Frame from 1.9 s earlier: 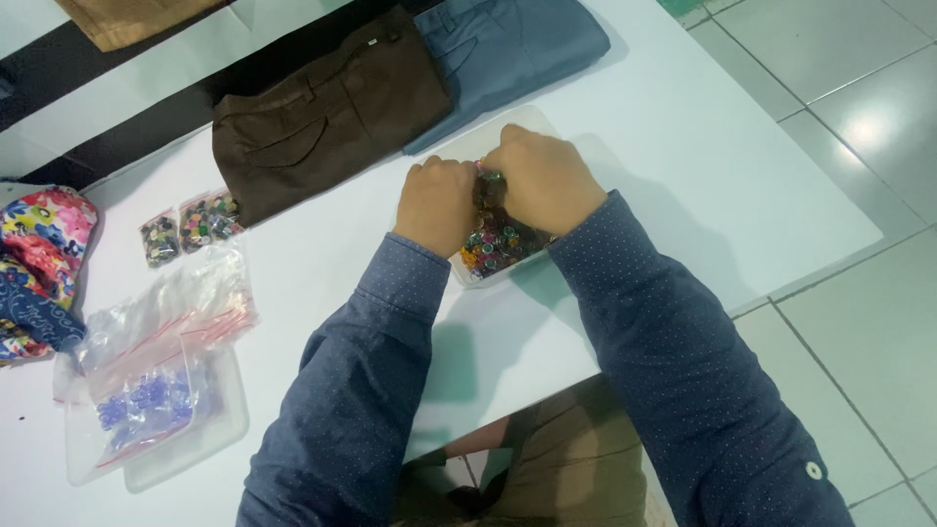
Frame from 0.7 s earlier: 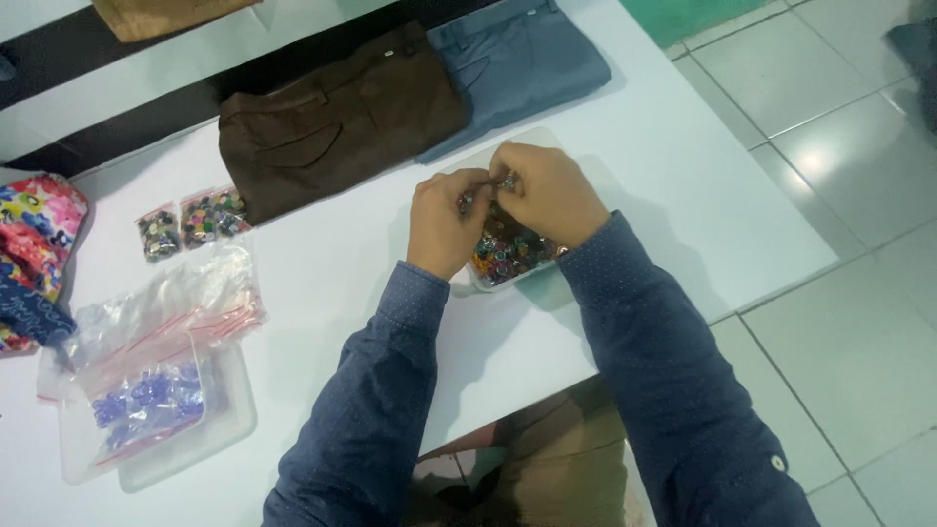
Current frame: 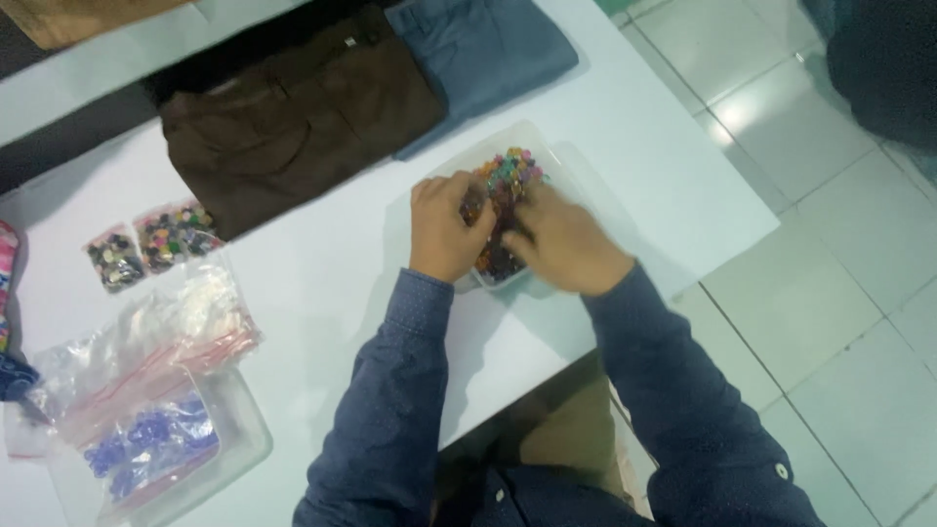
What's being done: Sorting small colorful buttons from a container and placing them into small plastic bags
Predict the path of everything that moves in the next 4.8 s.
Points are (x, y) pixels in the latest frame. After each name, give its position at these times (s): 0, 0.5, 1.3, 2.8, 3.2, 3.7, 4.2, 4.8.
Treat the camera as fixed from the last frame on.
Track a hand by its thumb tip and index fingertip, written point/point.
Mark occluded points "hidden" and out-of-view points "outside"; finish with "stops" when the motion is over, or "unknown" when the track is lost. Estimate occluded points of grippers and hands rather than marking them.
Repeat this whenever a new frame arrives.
small translucent purple button: hidden hidden hidden (342, 252) (333, 258) (324, 263) stops
small translucent purple button: hidden hidden hidden (352, 247) (341, 253) (329, 259) (342, 259) (339, 264)
left hand: (487, 203)/(483, 195) (480, 192)/(490, 183) (474, 202)/(479, 197) (340, 264)/(338, 249) (312, 270)/(312, 263) (324, 273)/(314, 257) (325, 275)/(312, 259) (387, 329)/(388, 310)
right hand: (505, 238)/(517, 214) (514, 214)/(499, 193) (520, 178)/(515, 177) (346, 257)/(334, 246) (315, 267)/(306, 265) (327, 271)/(318, 253) (344, 278)/(331, 256) (512, 242)/(513, 239)

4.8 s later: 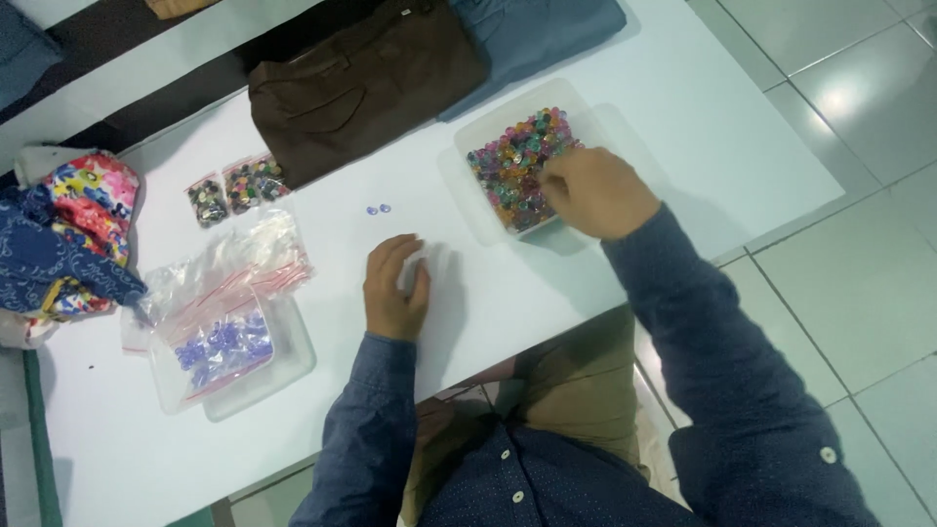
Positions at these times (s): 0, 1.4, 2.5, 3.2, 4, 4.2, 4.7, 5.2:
left hand: (419, 262)/(420, 243) (507, 178)/(512, 162) (488, 178)/(515, 166) (436, 175)/(449, 132) (442, 174)/(455, 139) (444, 175)/(460, 142) stops
right hand: (541, 188)/(544, 188) (546, 155)/(541, 147) (535, 181)/(525, 163) (554, 159)/(536, 157) (566, 162)/(549, 160) (533, 183)/(519, 180) (529, 195)/(521, 185) (540, 176)/(529, 154)

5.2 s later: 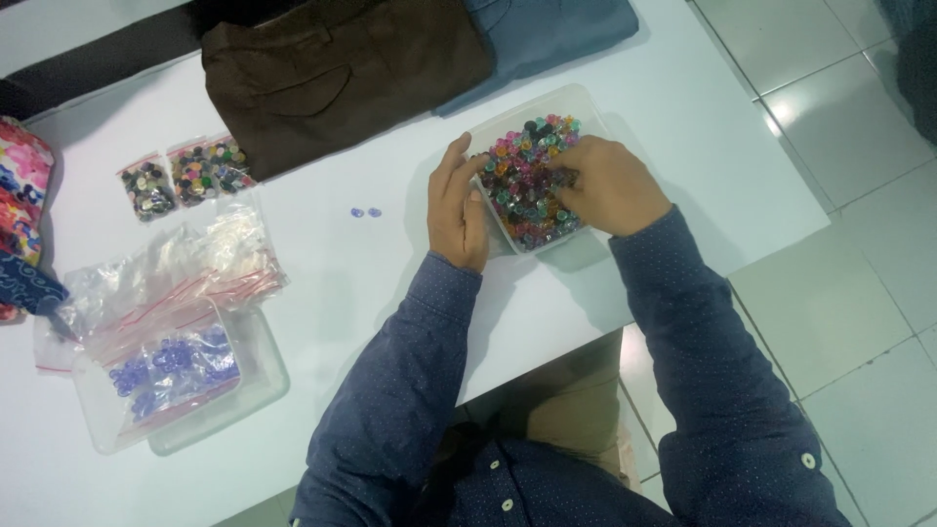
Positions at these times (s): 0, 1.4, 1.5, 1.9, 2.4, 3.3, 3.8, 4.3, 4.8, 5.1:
small translucent purple button: hidden hidden hidden hidden hidden (522, 167) (509, 181) (387, 235) (377, 238) (373, 239)
small translucent purple button: hidden hidden hidden hidden hidden (542, 164) (519, 183) (390, 237) (366, 244) (365, 243)
left hand: (470, 191)/(488, 159) (505, 191)/(522, 158) (524, 186)/(537, 157) (535, 186)/(537, 175) (520, 182)/(519, 170) (519, 178)/(524, 164) (503, 196)/(507, 178) (387, 241)/(381, 232) (365, 244)/(366, 237) (360, 246)/(359, 235)
right hand: (561, 192)/(548, 167) (559, 177)/(545, 134) (557, 184)/(543, 139) (568, 166)/(559, 147) (569, 181)/(564, 176) (553, 168)/(546, 161) (527, 186)/(518, 175) (400, 233)/(386, 224) (376, 236)/(370, 232) (375, 233)/(367, 229)

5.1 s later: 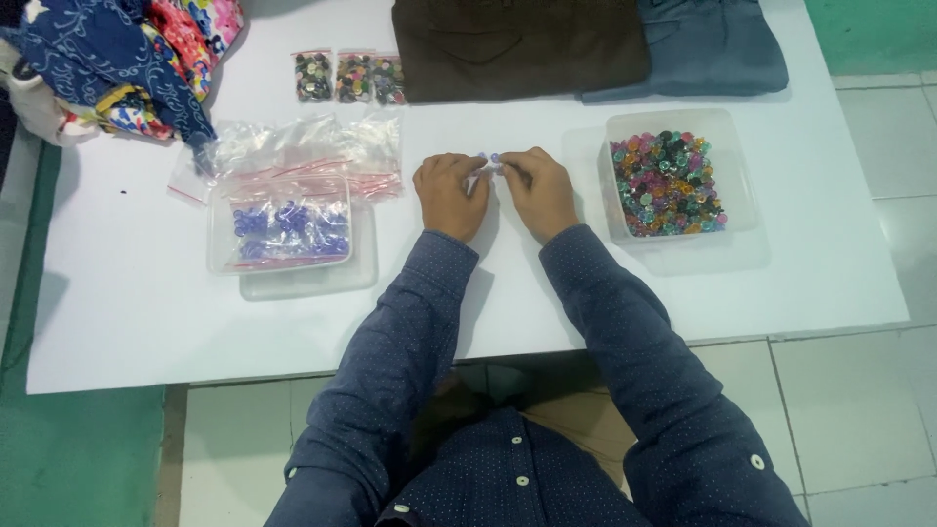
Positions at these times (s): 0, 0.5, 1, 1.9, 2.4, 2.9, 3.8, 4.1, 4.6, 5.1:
left hand: (481, 175)/(484, 165) (474, 165)/(480, 157) (479, 162)/(483, 159) (469, 172)/(476, 162) (473, 173)/(477, 165) (468, 181)/(477, 165) (477, 177)/(486, 158) (510, 167)/(529, 142) (647, 176)/(670, 170) (643, 168)/(658, 158)
right hand: (506, 164)/(498, 160) (513, 156)/(505, 153) (514, 153)/(508, 153) (513, 163)/(507, 160) (511, 169)/(503, 163) (515, 168)/(507, 163) (520, 166)/(518, 148) (551, 187)/(543, 169) (658, 225)/(649, 195) (698, 171)/(690, 155)

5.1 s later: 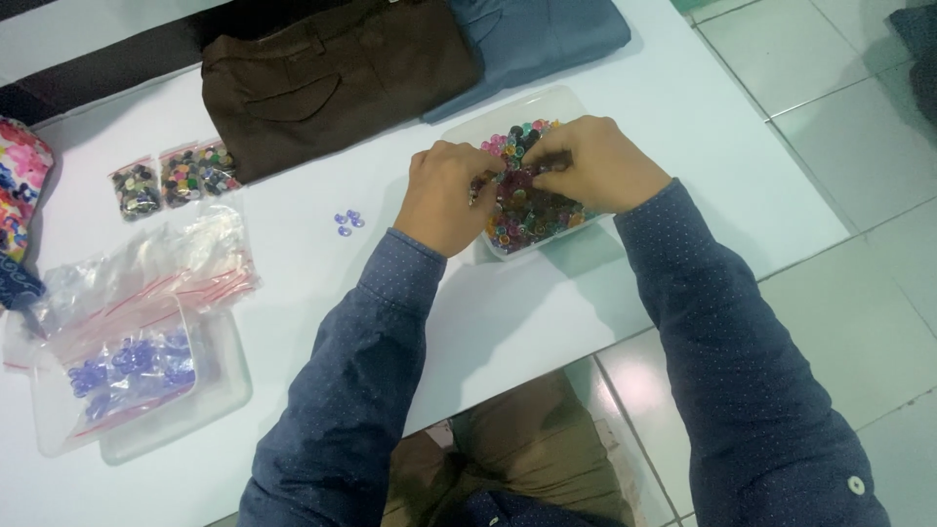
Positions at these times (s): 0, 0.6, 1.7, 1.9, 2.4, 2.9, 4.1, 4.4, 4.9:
left hand: (486, 187)/(498, 171) (475, 185)/(503, 170) (505, 168)/(509, 154) (504, 172)/(509, 152) stops
right hand: (536, 175)/(524, 160) (528, 178)/(520, 171) (517, 172)/(504, 127) (551, 193)/(546, 169) (552, 174)/(547, 162) (548, 187)/(537, 178) (540, 168)/(534, 160) (522, 163)/(519, 160) (534, 186)/(535, 178)

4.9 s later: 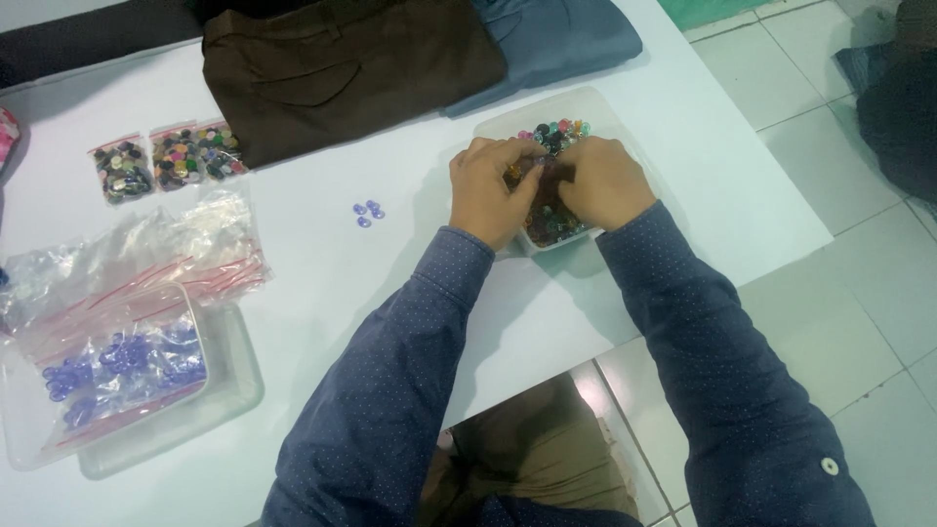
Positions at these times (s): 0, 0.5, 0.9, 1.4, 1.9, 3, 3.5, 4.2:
small translucent purple button: (540, 161) (540, 157) (543, 153) (538, 157) (417, 194) (367, 229) (371, 227) hidden
small translucent purple button: hidden (574, 153) (577, 145) (548, 159) (425, 195) (379, 222) (378, 224) hidden
left hand: (537, 170)/(545, 152) (536, 166)/(545, 148) (536, 168)/(546, 149) (540, 170)/(540, 150) (418, 204)/(410, 190) (348, 234)/(345, 224) (354, 234)/(352, 226) (389, 241)/(393, 220)
right hand: (559, 184)/(559, 177) (585, 160)/(563, 144) (588, 147)/(565, 132) (550, 167)/(548, 148) (426, 202)/(415, 185) (388, 228)/(380, 213) (387, 229)/(380, 218) (422, 276)/(413, 254)

